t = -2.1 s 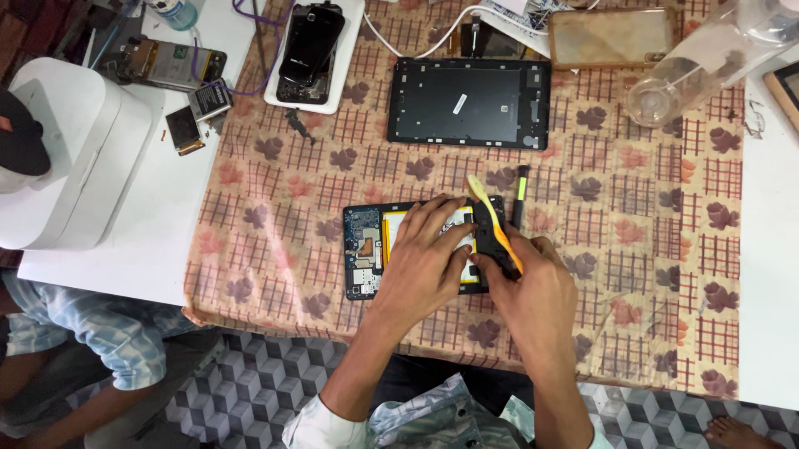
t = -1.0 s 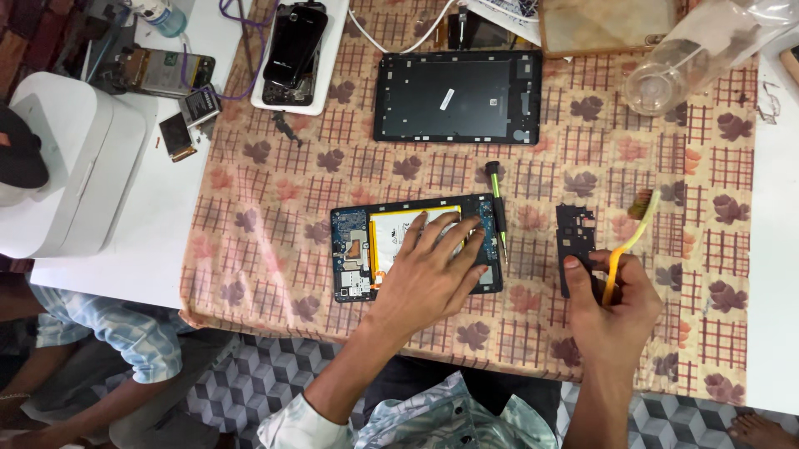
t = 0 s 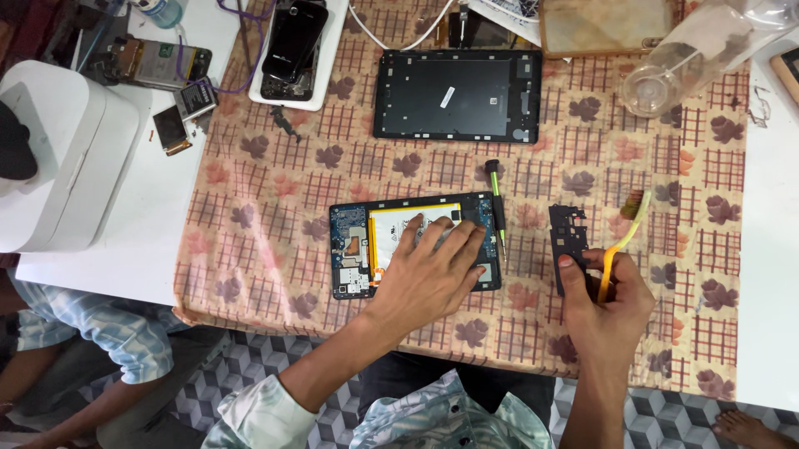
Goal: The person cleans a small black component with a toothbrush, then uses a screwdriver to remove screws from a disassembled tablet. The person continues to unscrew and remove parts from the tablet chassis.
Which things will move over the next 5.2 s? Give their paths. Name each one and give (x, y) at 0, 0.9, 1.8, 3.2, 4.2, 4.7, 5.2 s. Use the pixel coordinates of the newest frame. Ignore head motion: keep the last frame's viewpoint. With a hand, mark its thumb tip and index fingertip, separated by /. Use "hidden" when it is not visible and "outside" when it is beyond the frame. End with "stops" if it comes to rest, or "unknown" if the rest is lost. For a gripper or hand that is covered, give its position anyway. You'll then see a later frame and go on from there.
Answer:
yellow toothbrush: (619, 246) (615, 248) (616, 248) (486, 239) (561, 243) (576, 237) (522, 232)
small black plastic cover plate: (569, 246) (567, 247) (567, 247) (554, 229) (554, 245) (521, 243) (483, 247)
left hand: (480, 272)/(476, 229) (480, 277)/(471, 244) (473, 269)/(471, 230) (469, 271)/(467, 237) (479, 274)/(480, 233) (467, 269)/(468, 241) (466, 270)/(458, 223)
right hand: (567, 260)/(584, 260) (566, 259)/(581, 261) (566, 260)/(582, 262) (509, 263)/(489, 228) (534, 271)/(576, 254) (529, 256)/(536, 248) (499, 248)/(513, 246)

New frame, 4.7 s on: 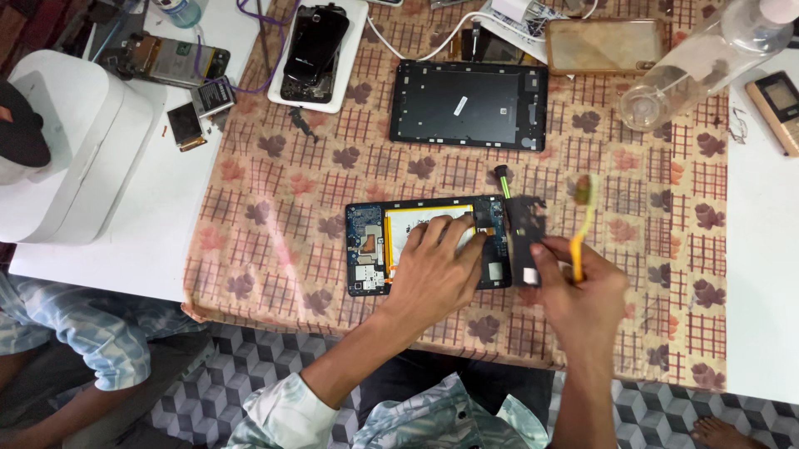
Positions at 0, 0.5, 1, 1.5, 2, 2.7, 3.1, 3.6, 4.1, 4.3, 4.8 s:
yellow toothbrush: (579, 234) (528, 230) (514, 244) (547, 254) (536, 250) (549, 210) (549, 192) (532, 212) (533, 219) (534, 221) (527, 221)
small black plastic cover plate: (528, 239) (493, 243) (489, 238) (495, 243) (491, 245) (493, 249) (485, 263) stops
green and black screwdriver: (507, 200) (507, 200) (507, 200) (507, 200) (507, 200) (507, 200) (531, 196) (545, 242) (544, 250) (542, 247) (536, 240)
opened tablet with exposed battery: (428, 244) (429, 247) (425, 243) (428, 246) (426, 248) (427, 249) (418, 259) stops
left hand: (475, 264)/(477, 237) (475, 264)/(470, 219) (480, 266)/(475, 211) (483, 271)/(479, 204) (495, 280)/(481, 206) (494, 280)/(493, 226) (485, 297)/(482, 230) (485, 297)/(481, 226) (484, 300)/(476, 220) (486, 299)/(477, 218) (484, 297)/(470, 222)
right hand: (536, 252)/(541, 246) (506, 245)/(519, 243) (503, 261)/(512, 254) (525, 270)/(524, 258) (512, 278)/(515, 264) (536, 236)/(540, 229) (532, 230)/(538, 220) (520, 222)/(524, 236) (519, 227)/(518, 232) (521, 228)/(519, 227) (514, 226)/(515, 230)

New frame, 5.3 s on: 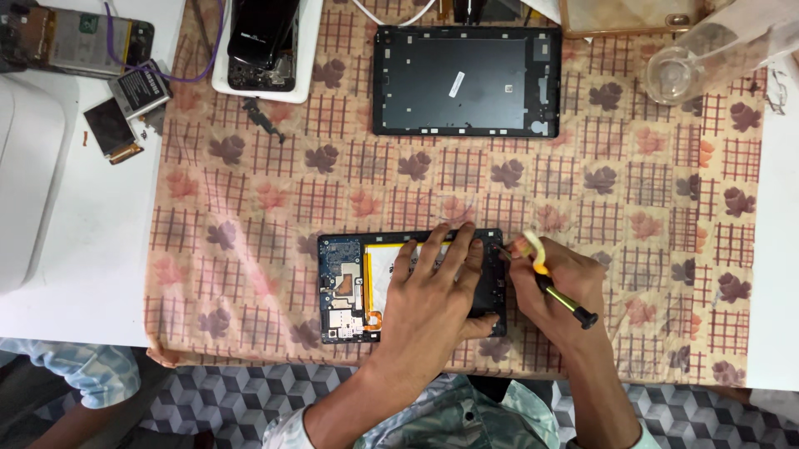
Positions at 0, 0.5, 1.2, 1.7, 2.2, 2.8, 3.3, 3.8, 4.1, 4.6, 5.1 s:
yellow toothbrush: (539, 258) (546, 250) (578, 268) (584, 275) (597, 284) (556, 289) (546, 300) (545, 268) (564, 304) (533, 254) (526, 255)
small black plastic cover plate: (492, 282) (492, 282) (484, 311) (484, 312) (483, 312) (484, 319) (485, 317) (488, 310) stops
green and black screwdriver: (549, 287) (555, 287) (563, 297) (571, 296) (585, 311) (565, 317) (560, 326) (568, 316) (565, 336) (553, 306) (542, 309)
opened tablet with exposed battery: (412, 286) (407, 291) (410, 304) (412, 302) (409, 301) (410, 302) (412, 300) (412, 293) (414, 295) (416, 298) (412, 308)
left hand: (491, 329)/(471, 249) (492, 320)/(466, 243) (514, 313)/(482, 261) (511, 319)/(494, 267) (507, 320)/(488, 269) (480, 283)/(491, 225) (481, 281)/(491, 220) (465, 352)/(480, 274) (470, 357)/(478, 267) (479, 360)/(479, 274) (485, 351)/(471, 265)
right hand: (522, 254)/(519, 247) (527, 248)/(524, 249) (545, 288)/(542, 256) (545, 289)/(542, 264) (555, 299)/(542, 285) (530, 292)/(525, 283) (527, 297)/(524, 292) (534, 283)/(525, 266) (524, 308)/(532, 298) (500, 304)/(523, 274) (497, 297)/(516, 277)

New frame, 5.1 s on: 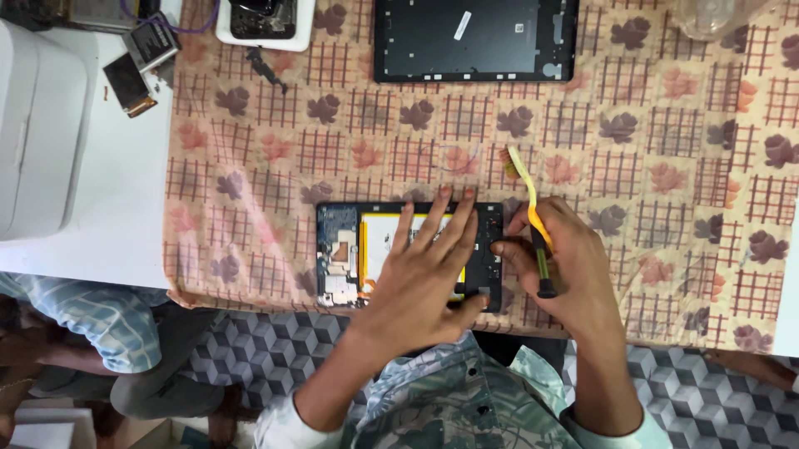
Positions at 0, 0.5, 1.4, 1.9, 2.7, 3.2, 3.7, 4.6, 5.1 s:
yellow toothbrush: (532, 205) (546, 212) (629, 129) (555, 139) (571, 82) stops
small black plastic cover plate: (486, 258) (482, 252) (524, 199) stops
green and black screwdriver: (541, 256) (549, 265) (644, 223) (570, 227) (570, 35) (528, 69) (530, 66) (628, 141) (623, 147)
opened tablet with exposed battery: (409, 257) (404, 258) (427, 293) (429, 264) (430, 245) (437, 238) stops
left hand: (484, 301)/(470, 213) (487, 309)/(469, 217) (542, 313)/(485, 216) (538, 299)/(491, 197) (544, 270)/(493, 172) (533, 261)/(492, 171) (526, 261)/(491, 169) (532, 242)/(486, 163) (537, 236)/(470, 140)
right hand: (497, 248)/(518, 226) (495, 247)/(515, 214) (584, 208)/(630, 196) (577, 167)/(588, 126) (564, 27)/(564, 21) (504, 65)/(508, 49) (506, 63)/(510, 47) (608, 132)/(600, 138) (595, 140)/(589, 143)

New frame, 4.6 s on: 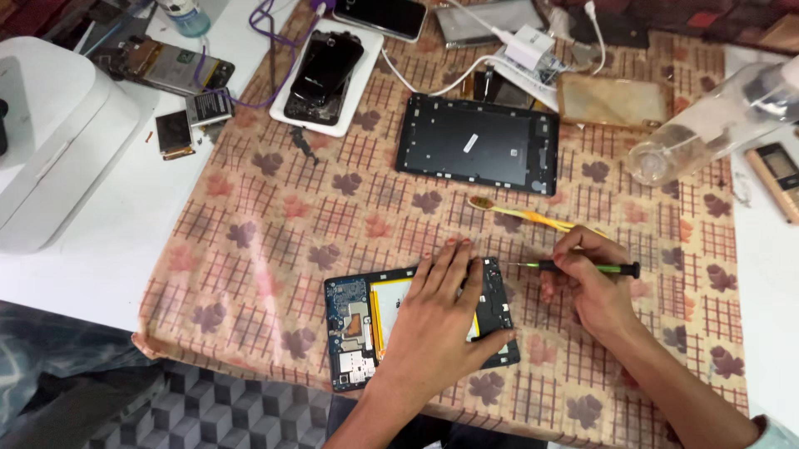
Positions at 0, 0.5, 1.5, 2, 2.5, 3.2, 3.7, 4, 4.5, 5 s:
green and black screwdriver: (577, 266) (574, 270) (570, 273) (568, 274) (568, 280) (568, 279) (536, 237) (511, 248) (511, 258) (506, 245)
left hand: (507, 336)/(472, 262) (512, 329)/(464, 238) (507, 338)/(480, 251) (507, 340)/(479, 253) (507, 339)/(482, 254) (506, 339)/(476, 249) (511, 347)/(474, 253) (506, 350)/(468, 259) (505, 357)/(464, 253) (505, 374)/(465, 249)
right hand: (562, 259)/(557, 263) (553, 263)/(549, 265) (552, 265)/(547, 269) (553, 268)/(546, 270) (549, 274)/(544, 274) (547, 271)/(544, 274) (507, 249)/(533, 213) (495, 263)/(528, 214) (505, 275)/(511, 227) (502, 269)/(521, 224)

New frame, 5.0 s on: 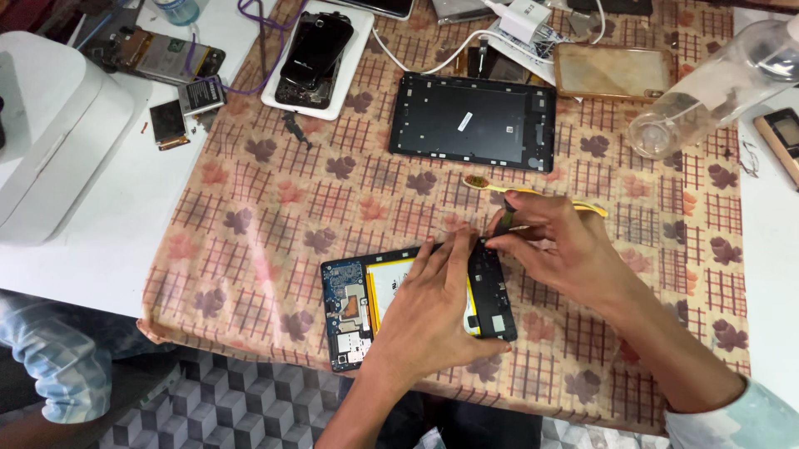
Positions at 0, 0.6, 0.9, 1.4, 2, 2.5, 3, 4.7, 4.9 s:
green and black screwdriver: (503, 221) (506, 213) (495, 220) (536, 204) (545, 217) (541, 222) (538, 217) (534, 212) (531, 220)
left hand: (503, 351)/(461, 226) (399, 399)/(391, 408) (335, 350)/(307, 343) (382, 327)/(316, 262) (261, 248)/(257, 234) (238, 237)/(221, 218) (168, 183)/(83, 139) outside (412, 16)/(424, 3)
right hand: (500, 246)/(518, 198) (499, 241)/(521, 187) (481, 244)/(513, 197) (516, 229)/(519, 230) (524, 226)/(568, 186) (522, 229)/(555, 193) (519, 226)/(557, 188) (532, 242)/(554, 187) (524, 248)/(551, 192)

